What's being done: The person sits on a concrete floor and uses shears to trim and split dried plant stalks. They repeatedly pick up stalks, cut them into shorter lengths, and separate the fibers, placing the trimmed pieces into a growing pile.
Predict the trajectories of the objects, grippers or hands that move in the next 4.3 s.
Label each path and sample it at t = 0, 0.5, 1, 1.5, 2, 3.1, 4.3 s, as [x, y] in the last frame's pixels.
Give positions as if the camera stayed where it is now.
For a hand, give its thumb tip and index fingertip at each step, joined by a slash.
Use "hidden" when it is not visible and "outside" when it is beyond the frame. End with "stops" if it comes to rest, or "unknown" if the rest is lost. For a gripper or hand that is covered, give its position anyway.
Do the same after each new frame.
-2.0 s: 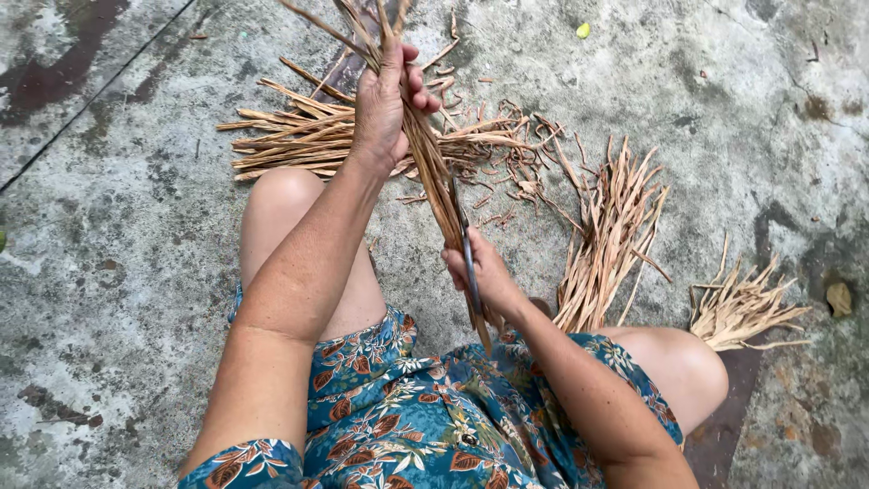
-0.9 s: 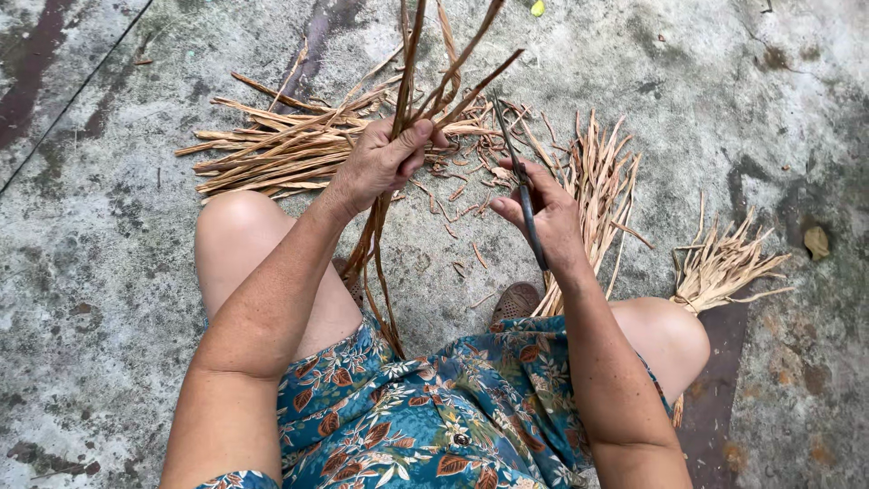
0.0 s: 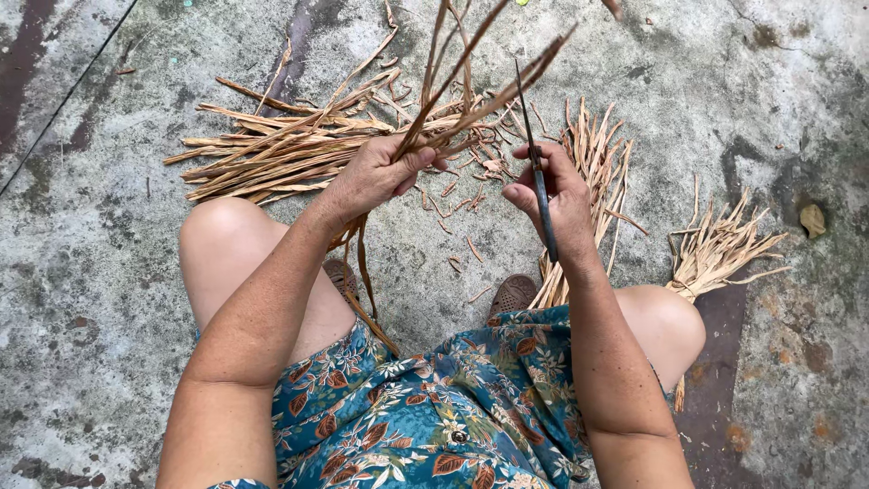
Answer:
metal shears with dark loop handles: [535, 163] [563, 155] [542, 160] [527, 178] [527, 180] [515, 171] [565, 154]
thin bunch of dried brown stalks: [398, 160] [389, 158] [391, 164] [384, 173] [394, 194] [395, 191] [371, 167]
left hand: [432, 152]/[440, 168] [424, 147]/[436, 165] [426, 156]/[439, 179] [418, 180]/[420, 204] [430, 212]/[436, 229] [430, 202]/[430, 224] [411, 150]/[418, 166]
right hand: [503, 190]/[520, 156] [525, 178]/[537, 162] [510, 184]/[524, 169] [505, 209]/[505, 175] [500, 206]/[505, 172] [496, 192]/[499, 183] [523, 166]/[528, 156]

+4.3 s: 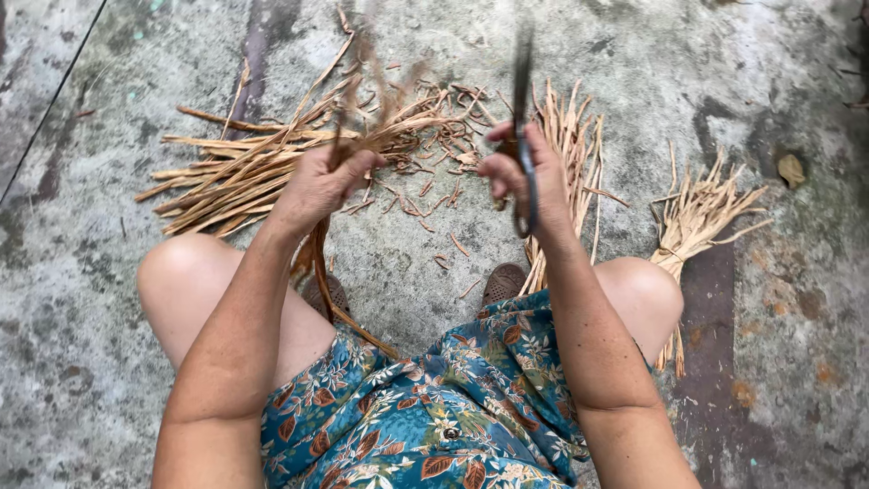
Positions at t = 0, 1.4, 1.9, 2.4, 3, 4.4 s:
metal shears with dark loop handles: [521, 139] [673, 153] [830, 207] [795, 197] [699, 168] [667, 119]
thin bunch of dried brown stalks: [333, 177] [531, 175] [557, 208] hidden hidden hidden
left hand: [369, 155]/[380, 169] [542, 202]/[545, 177] [585, 211]/[553, 186] [564, 250]/[543, 216] [306, 169]/[295, 142] [316, 188]/[319, 172]
right hand: [481, 155]/[487, 145] [679, 131]/[659, 120] [848, 216]/[801, 198] [831, 203]/[786, 186] [734, 148]/[706, 141] [679, 105]/[649, 110]

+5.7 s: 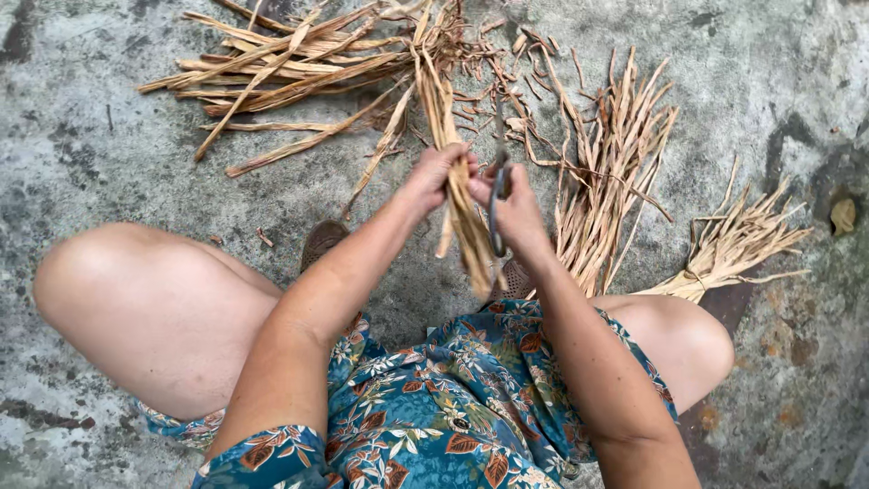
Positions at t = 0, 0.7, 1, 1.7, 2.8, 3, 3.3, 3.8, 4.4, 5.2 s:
metal shears with dark loop handles: [500, 174] [484, 210] [478, 209] [478, 193] [695, 128] [605, 143] [568, 166] [611, 149] [520, 150] [518, 201]
thick bunch of dried tan stalks: [445, 143] [455, 163] [450, 159] [455, 149] [658, 100] [566, 122] [441, 92] [431, 69] [441, 53] [328, 21]
loose pile of untrimmed dried stalks: [285, 65] [282, 76] [281, 67] [351, 125] [293, 118] stops
left hand: [468, 142]/[472, 151] [305, 43]/[254, 14] [310, 24]/outside [413, 148]/[370, 87] [415, 111]/[398, 118] [527, 105]/[533, 115] [461, 33]/[479, 53] [452, 16]/[453, 39] [479, 26]/[484, 25] outside
right hand: [472, 180]/[491, 174] [469, 223]/[481, 205] [461, 221]/[475, 203] [462, 202]/[475, 191] [639, 148]/[649, 122] [550, 172]/[570, 129] [542, 159]/[548, 138] [601, 142]/[585, 138] [484, 182]/[510, 151] [481, 203]/[495, 180]

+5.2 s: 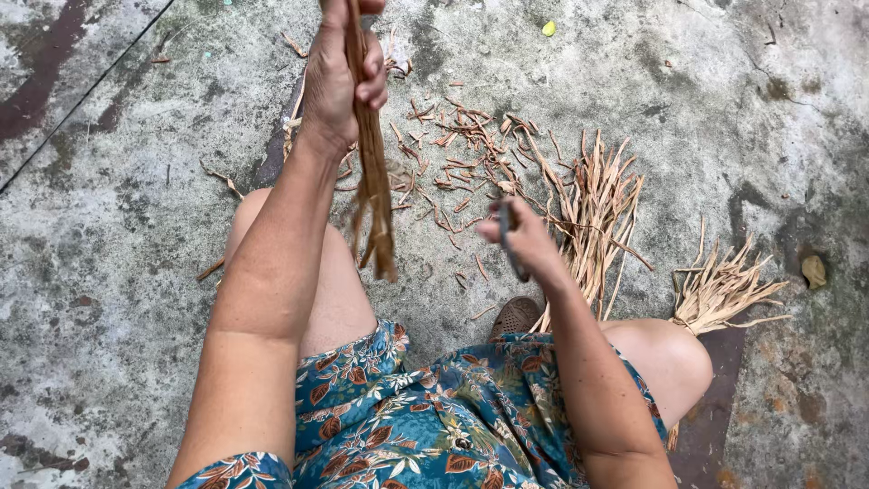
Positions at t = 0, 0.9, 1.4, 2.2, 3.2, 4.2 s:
metal shears with dark loop handles: [506, 228] [528, 193] [586, 176] [546, 196] [561, 192] [550, 194]
thick bunch of dried tan stalks: [361, 75] [426, 144] [425, 145] [415, 147] [422, 160] [426, 170]
left hand: [331, 8]/[382, 14] [460, 119]/[467, 109] [466, 122]/[479, 126] [464, 123]/[463, 143] [476, 158]/[476, 155] [473, 178]/[477, 170]
right hand: [474, 229]/[486, 213] [494, 220]/[515, 172] [544, 195]/[556, 167] [521, 222]/[522, 191] [522, 213]/[541, 177] [538, 203]/[523, 198]

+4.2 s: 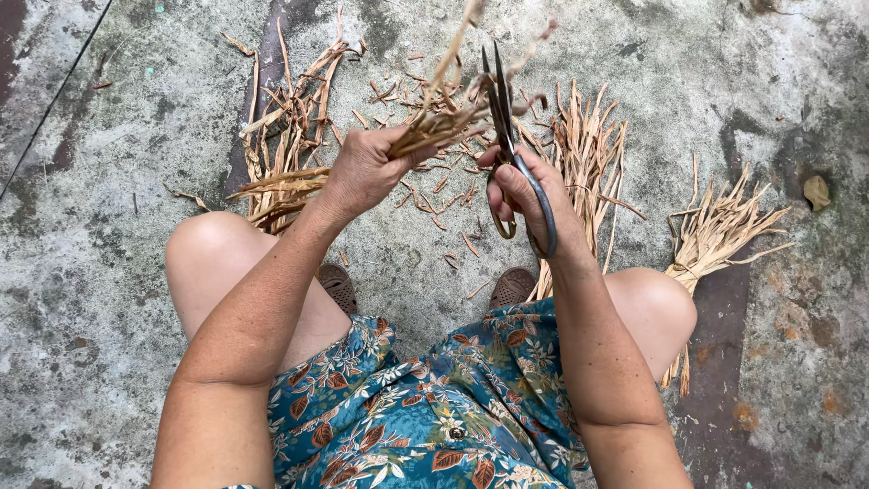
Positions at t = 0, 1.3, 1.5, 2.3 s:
metal shears with dark loop handles: [511, 156] [487, 165] [503, 170] [472, 183]
thick bunch of dried tan stalks: [380, 152] [357, 150] [351, 142] [388, 150]
left hand: [431, 152]/[434, 143] [360, 94]/[409, 125] [365, 92]/[405, 122] [429, 140]/[430, 149]
right hand: [498, 169]/[486, 165] [469, 183]/[464, 179] [475, 191]/[470, 177] [442, 200]/[456, 180]

